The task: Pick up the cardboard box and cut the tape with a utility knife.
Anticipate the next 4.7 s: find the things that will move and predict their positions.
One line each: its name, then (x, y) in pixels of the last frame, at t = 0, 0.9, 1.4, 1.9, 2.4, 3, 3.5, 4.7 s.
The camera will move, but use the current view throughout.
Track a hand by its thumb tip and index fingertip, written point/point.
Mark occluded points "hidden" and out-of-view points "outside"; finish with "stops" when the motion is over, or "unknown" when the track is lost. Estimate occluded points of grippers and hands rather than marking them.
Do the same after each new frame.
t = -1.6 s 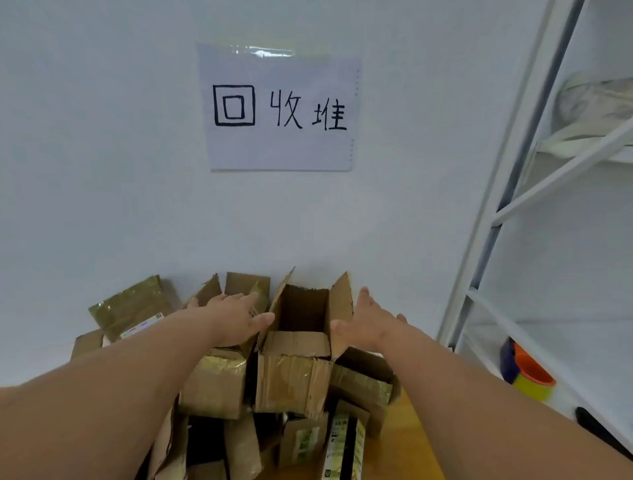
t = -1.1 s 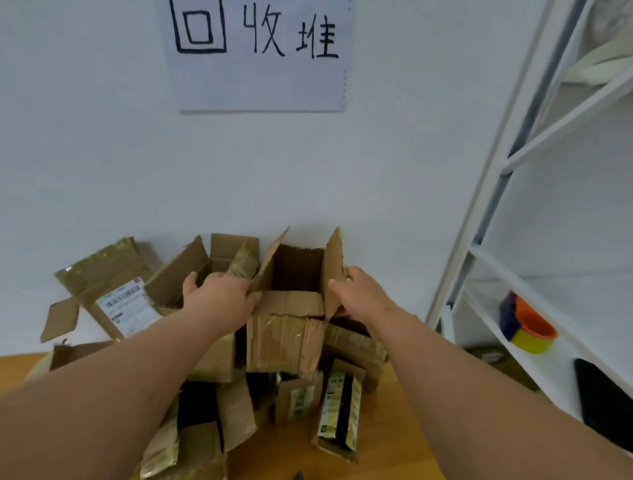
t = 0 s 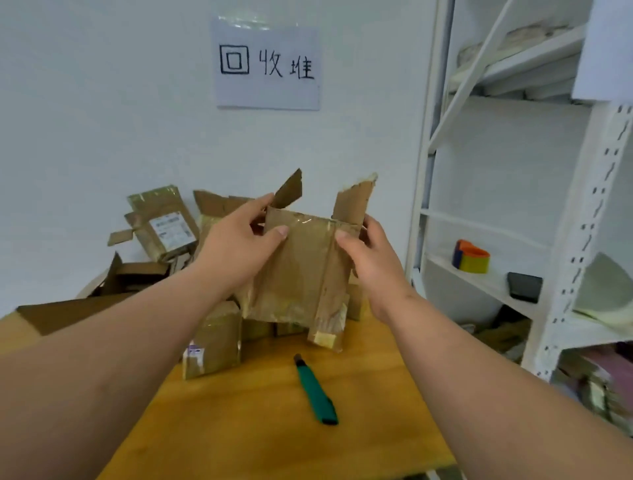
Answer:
taped cardboard box with white label and blue sticker: (300, 269) (209, 398) (212, 405) (241, 411) (233, 375) (244, 377) (251, 380) (253, 376)
green utility knife: (316, 392) (316, 392) (316, 392) (316, 392) (316, 392) (319, 385) (331, 385) (332, 379)
left hand: (286, 221)/(274, 191) (120, 402)/(135, 392) (142, 357)/(153, 366) (186, 372)/(198, 391) (195, 360)/(189, 355) (259, 376)/(268, 337) (288, 369)/(273, 342) (282, 349)/(282, 332)
right hand: (338, 228)/(346, 213) (235, 414)/(261, 351) (253, 410)/(277, 355) (282, 411)/(298, 360) (282, 361)/(297, 332) (324, 398)/(327, 390) (327, 394)/(331, 380) (331, 383)/(331, 389)

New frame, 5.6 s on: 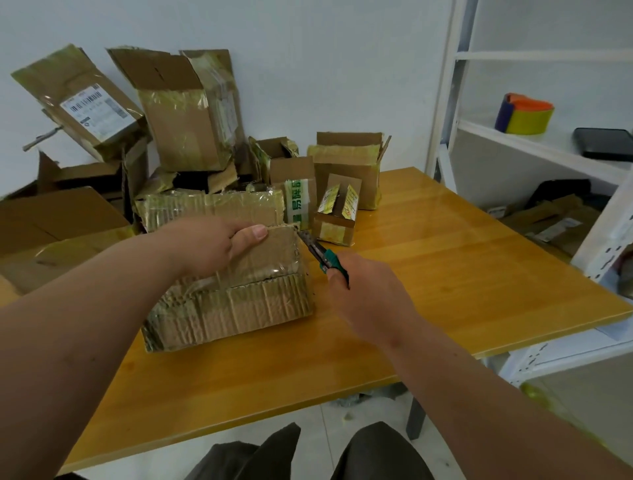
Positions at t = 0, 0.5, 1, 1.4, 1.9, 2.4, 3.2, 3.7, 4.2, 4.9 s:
taped cardboard box with white label and blue sticker: (226, 272) (227, 283) (225, 279) (222, 278) (218, 279) (216, 272) (244, 277) (244, 272) (232, 277) (241, 272)
green utility knife: (334, 265) (337, 285) (339, 305) (337, 312) (338, 324) (377, 339) (349, 340) (300, 333) (284, 363) (217, 388)
left hand: (267, 225)/(267, 225) (271, 241)/(268, 238) (267, 236)/(264, 231) (263, 241)/(263, 230) (258, 246)/(256, 231) (239, 268)/(235, 243) (241, 266)/(237, 240) (241, 258)/(237, 235) (199, 306)/(223, 252) (225, 266)/(228, 249)
right hand: (330, 265)/(333, 277) (330, 284)/(336, 299) (338, 306)/(343, 313) (335, 313)/(337, 310) (340, 328)/(339, 323) (354, 313)/(352, 326) (344, 305)/(333, 297) (308, 302)/(307, 293) (277, 322)/(269, 321) (233, 343)/(222, 346)

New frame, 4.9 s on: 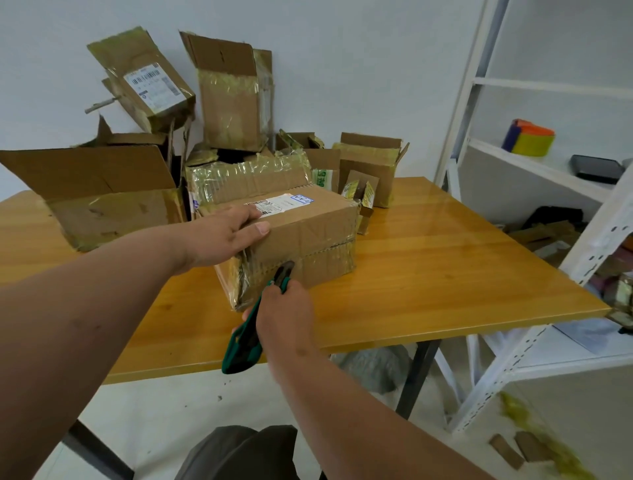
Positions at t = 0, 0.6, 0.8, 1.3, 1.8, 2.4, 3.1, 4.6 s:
green utility knife: (253, 325) (216, 348) (264, 348) (256, 312) (246, 289) (239, 306) (252, 333) (387, 286)
left hand: (270, 224)/(268, 215) (274, 223)/(273, 216) (248, 207)/(262, 207) (241, 213)/(254, 209) (249, 218)/(254, 210) (249, 237)/(254, 211) (242, 228)/(251, 208) (258, 267)/(260, 208)
right hand: (268, 291)/(260, 290) (223, 313)/(217, 315) (260, 308)/(252, 304) (250, 290)/(252, 262) (253, 286)/(253, 257) (248, 308)/(252, 287) (280, 336)/(281, 338) (328, 253)/(336, 219)

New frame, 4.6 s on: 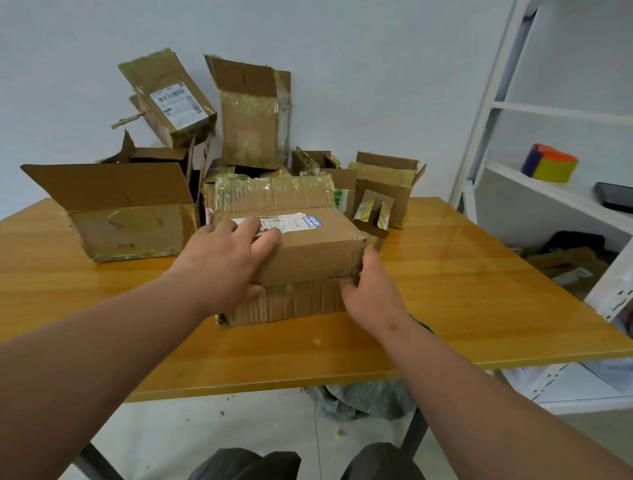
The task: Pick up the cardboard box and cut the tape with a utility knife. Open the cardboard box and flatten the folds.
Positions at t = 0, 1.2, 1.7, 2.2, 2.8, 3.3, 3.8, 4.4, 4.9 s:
green utility knife: (423, 327) (423, 327) (423, 327) (423, 327) (423, 327) (423, 327) (423, 327) (423, 327) (395, 304)
left hand: (272, 288)/(277, 229) (262, 209)/(253, 234) (245, 206)/(233, 198) (279, 260)/(253, 219) (263, 299)/(255, 222) (261, 302)/(249, 221) (286, 284)/(297, 268) (294, 296)/(308, 287) (321, 281)/(341, 239)
right hand: (343, 276)/(352, 241) (361, 252)/(359, 269) (314, 256)/(344, 262) (295, 256)/(366, 229) (303, 283)/(362, 234) (361, 291)/(363, 262) (316, 311)/(341, 270) (341, 267)/(347, 273) (384, 305)/(389, 297)

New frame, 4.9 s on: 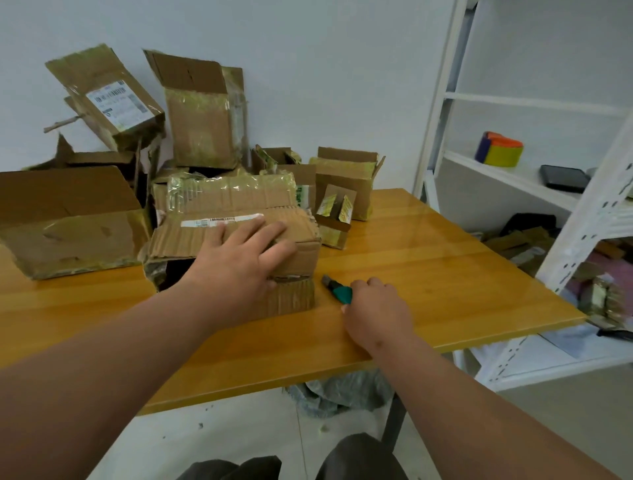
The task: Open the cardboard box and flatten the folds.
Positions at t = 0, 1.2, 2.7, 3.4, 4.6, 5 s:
taped cardboard box with white label and blue sticker: (235, 249) (234, 249) (237, 245) (233, 246) (239, 263) (237, 261)
green utility knife: (346, 296) (353, 272) (376, 297) (369, 299) stops
left hand: (279, 280)/(296, 235) (279, 240)/(290, 214) (206, 261)/(230, 223) (200, 318)/(200, 214) (182, 283)/(140, 190) (166, 266)/(108, 182)
right hand: (347, 298)/(353, 289) (349, 268)/(348, 279) (358, 297)/(356, 276) (254, 264)/(321, 230) (313, 257)/(317, 219) (328, 237)/(324, 203)

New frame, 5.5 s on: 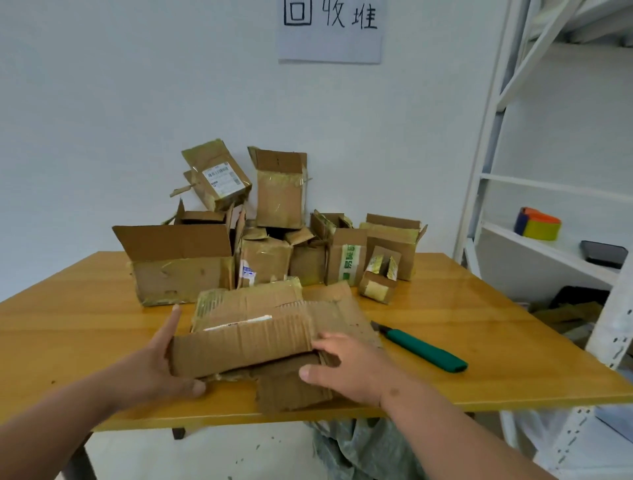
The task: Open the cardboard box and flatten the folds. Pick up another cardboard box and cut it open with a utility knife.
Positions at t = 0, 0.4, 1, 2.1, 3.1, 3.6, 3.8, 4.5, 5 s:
taped cardboard box with white label and blue sticker: (272, 338) (272, 346) (273, 354) (273, 354) (176, 394) (82, 369) (53, 349) (32, 318) (45, 300)
left hand: (217, 392)/(192, 311) (219, 368)/(219, 363) (290, 358)/(270, 316) (258, 354)/(261, 325) (87, 387)/(79, 344) (52, 334)/(26, 302) (103, 349)/(84, 329) (10, 358)/(41, 316) (85, 315)/(74, 311)
right hand: (299, 365)/(309, 338) (318, 348)/(319, 356) (303, 350)/(312, 325) (320, 342)/(315, 327) (281, 352)/(280, 349) (149, 368)/(151, 363) (96, 364)/(109, 358) (135, 318)/(132, 311) (128, 296)/(121, 283)

